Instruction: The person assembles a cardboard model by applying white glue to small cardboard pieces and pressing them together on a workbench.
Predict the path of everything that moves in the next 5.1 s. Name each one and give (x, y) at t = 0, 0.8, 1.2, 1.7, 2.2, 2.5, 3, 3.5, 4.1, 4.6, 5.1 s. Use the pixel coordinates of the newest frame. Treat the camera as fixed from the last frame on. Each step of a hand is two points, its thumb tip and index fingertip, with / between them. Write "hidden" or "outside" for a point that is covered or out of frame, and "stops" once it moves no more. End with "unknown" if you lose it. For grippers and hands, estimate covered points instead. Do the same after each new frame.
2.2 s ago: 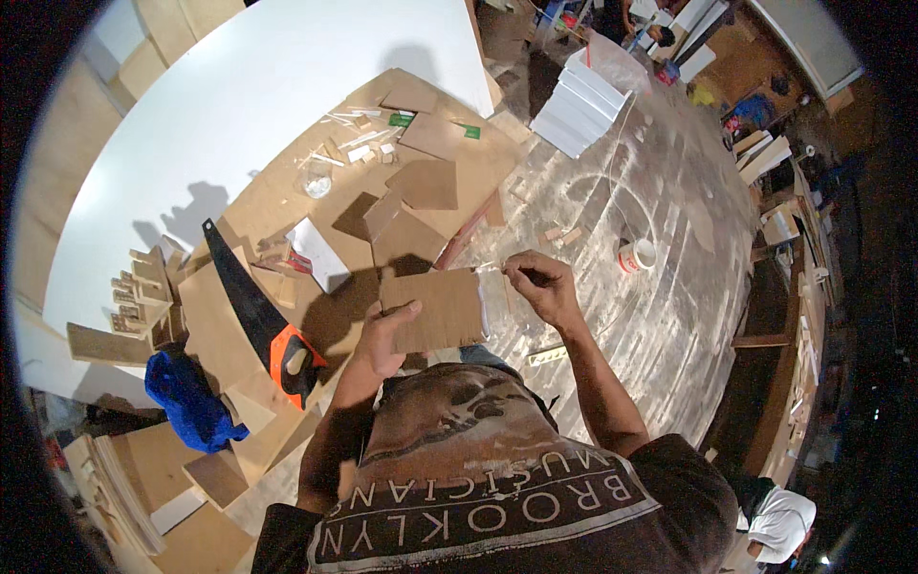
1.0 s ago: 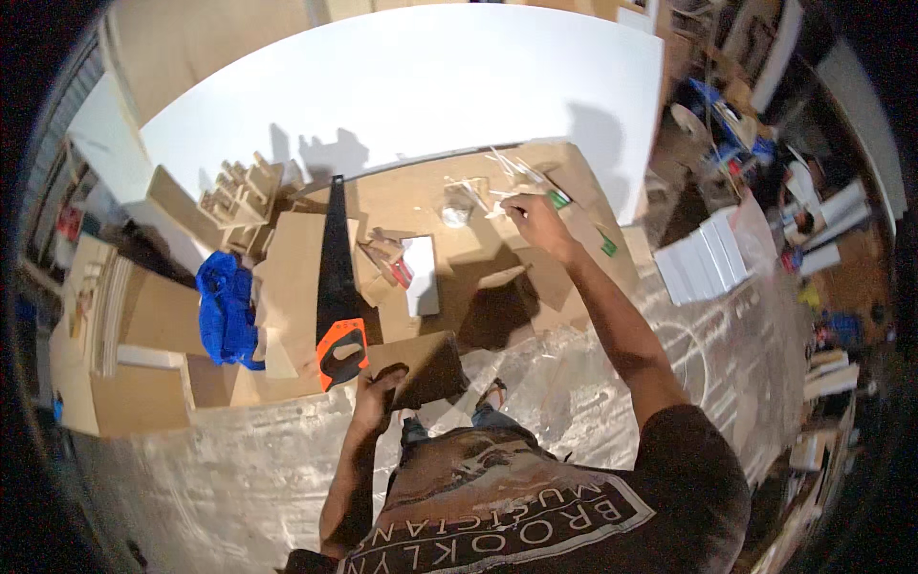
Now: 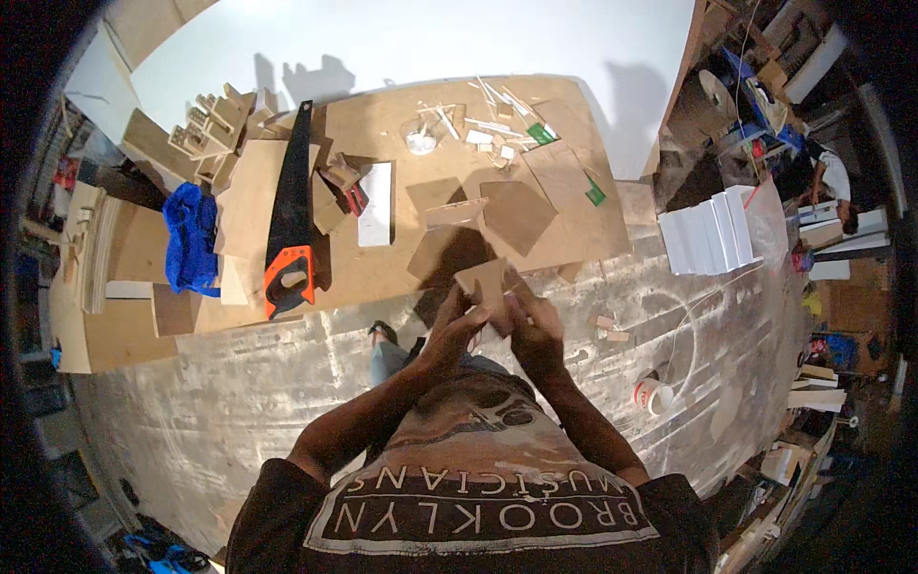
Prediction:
rectangular brown cardboard panel: (485, 291) (571, 285) (532, 284) (496, 296) (475, 286) (470, 282) (471, 274) (468, 272) stops
left hand: (477, 305)/(473, 286) (447, 297)/(436, 256) (435, 280)/(432, 247) (430, 270)/(429, 239) (432, 275)/(432, 247) (433, 280)/(439, 255) (436, 283)/(442, 263) (431, 277)/(441, 262) (433, 279)/(434, 271) (434, 272)/(440, 260) (431, 272)/(437, 261)
right hand: (509, 321)/(505, 296) (573, 300)/(577, 287) (545, 297)/(547, 285) (515, 300)/(507, 288) (497, 289)/(486, 278) (491, 283)/(483, 272) (490, 271)/(488, 257) (487, 268)/(485, 260) (493, 268)/(488, 265) (492, 264)/(490, 256) (492, 260)/(489, 246)

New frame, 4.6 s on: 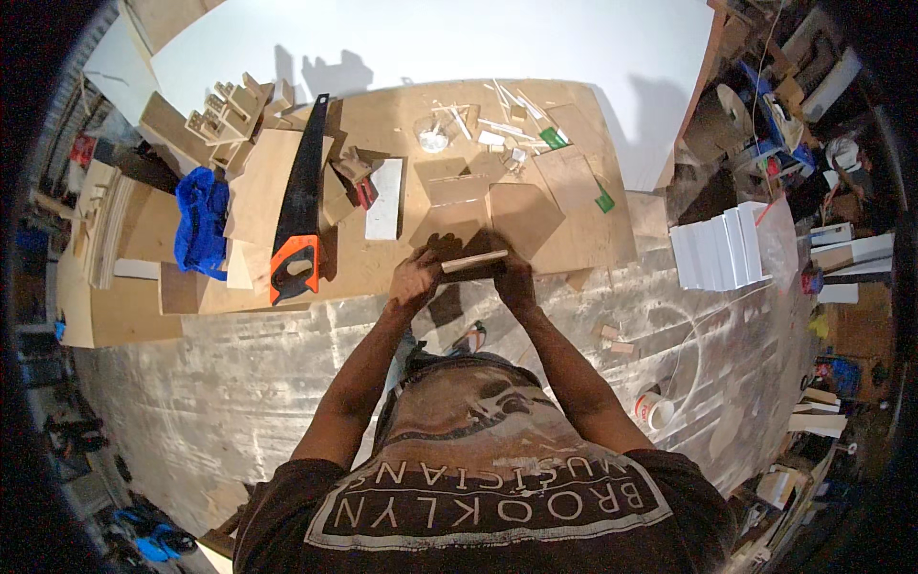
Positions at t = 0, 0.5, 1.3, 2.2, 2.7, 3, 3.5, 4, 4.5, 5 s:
left hand: (439, 269)/(446, 258) (437, 269)/(443, 259) (440, 260)/(446, 250) (443, 184)/(453, 175) (448, 188)/(461, 188) (454, 183)/(464, 182) (464, 177)/(467, 189) (464, 180)/(466, 187) (384, 215)/(376, 230) (406, 265)/(415, 268)
right hand: (497, 265)/(496, 257) (498, 262)/(496, 248) (484, 275)/(481, 266) (488, 281)/(485, 276) (478, 279)/(477, 272) (473, 284)/(476, 276) (473, 281)/(477, 272) (488, 288)/(487, 282) (559, 295)/(553, 308) (523, 244)/(540, 197)

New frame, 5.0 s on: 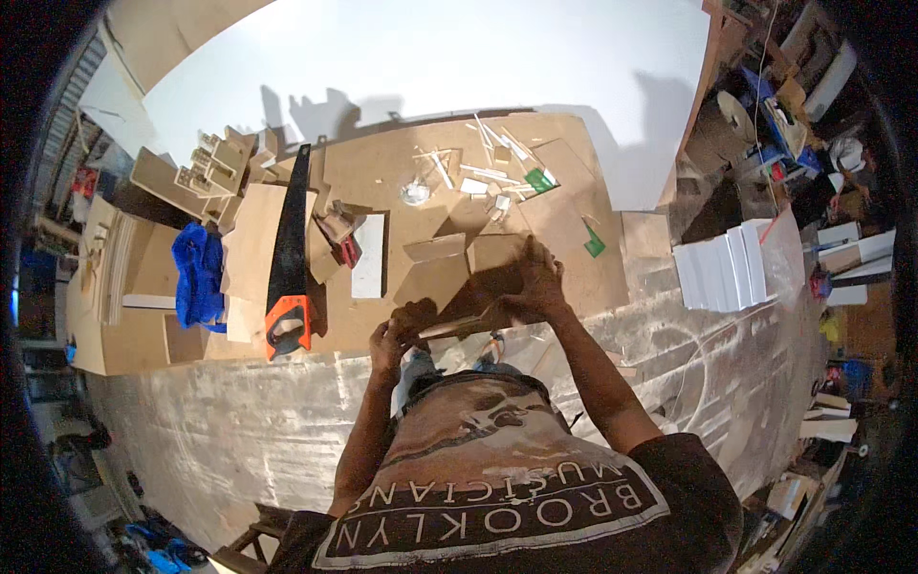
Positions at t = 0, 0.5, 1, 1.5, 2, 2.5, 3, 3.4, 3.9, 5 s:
pentagonal brown cardboard panel: (502, 265) (514, 277) (517, 274) (511, 280) (519, 285) (518, 278) (542, 267) (586, 253) (582, 280) (625, 309)
left hand: (392, 321)/(402, 322) (390, 325)/(398, 321) (368, 415)/(381, 425) (389, 433)/(385, 437) (371, 404)/(367, 407) (363, 403)/(359, 406) (349, 391)/(354, 401) (318, 359)/(330, 366) (519, 299)/(514, 290) (595, 328)/(597, 295)
right hand: (507, 295)/(524, 245) (516, 297)/(538, 250) (548, 252)/(572, 207) (514, 302)/(536, 249) (522, 323)/(551, 270) (520, 319)/(543, 263) (532, 305)/(568, 254) (623, 280)/(594, 258) (628, 299)/(584, 289) (666, 301)/(663, 281)

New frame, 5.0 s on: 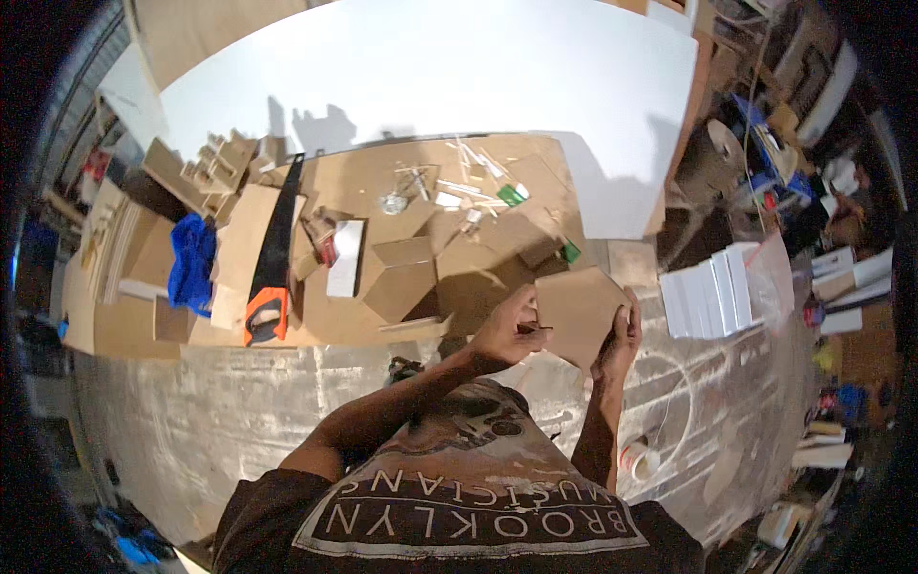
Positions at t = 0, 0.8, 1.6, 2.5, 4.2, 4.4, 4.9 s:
pentagonal brown cardboard panel: (578, 313) (302, 264) (356, 274) (338, 284) stops
thin white glue applicator stick: (422, 184) (406, 179) (429, 186) hidden (417, 235) (408, 240) (408, 235)
left hand: (545, 328)/(548, 296) (293, 306)/(284, 260) (337, 311)/(328, 274) (396, 218)/(390, 183) (398, 264)/(387, 247) stops
right hand: (623, 307)/(622, 289) (360, 179)/(370, 185) (405, 191)/(407, 190) (417, 208)/(421, 207) (410, 221)/(405, 223) (399, 229)/(397, 231) (400, 224)/(399, 226)

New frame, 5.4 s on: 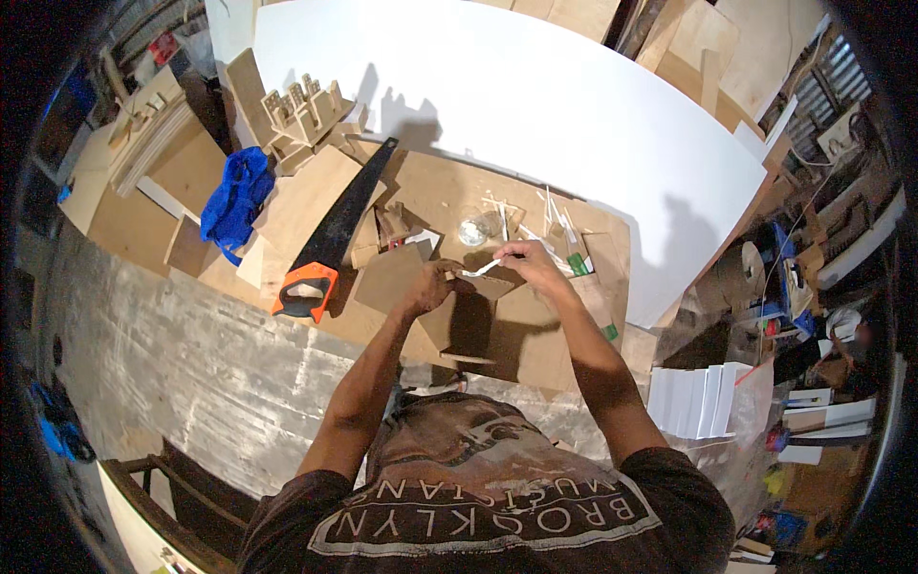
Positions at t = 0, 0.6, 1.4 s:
thin white glue applicator stick: (488, 267) (493, 240) hidden
left hand: (468, 291)/(464, 277) (449, 287)/(452, 272) (474, 249)/(479, 218)
right hand: (500, 262)/(497, 262) (508, 234)/(507, 237) (487, 242)/(487, 242)

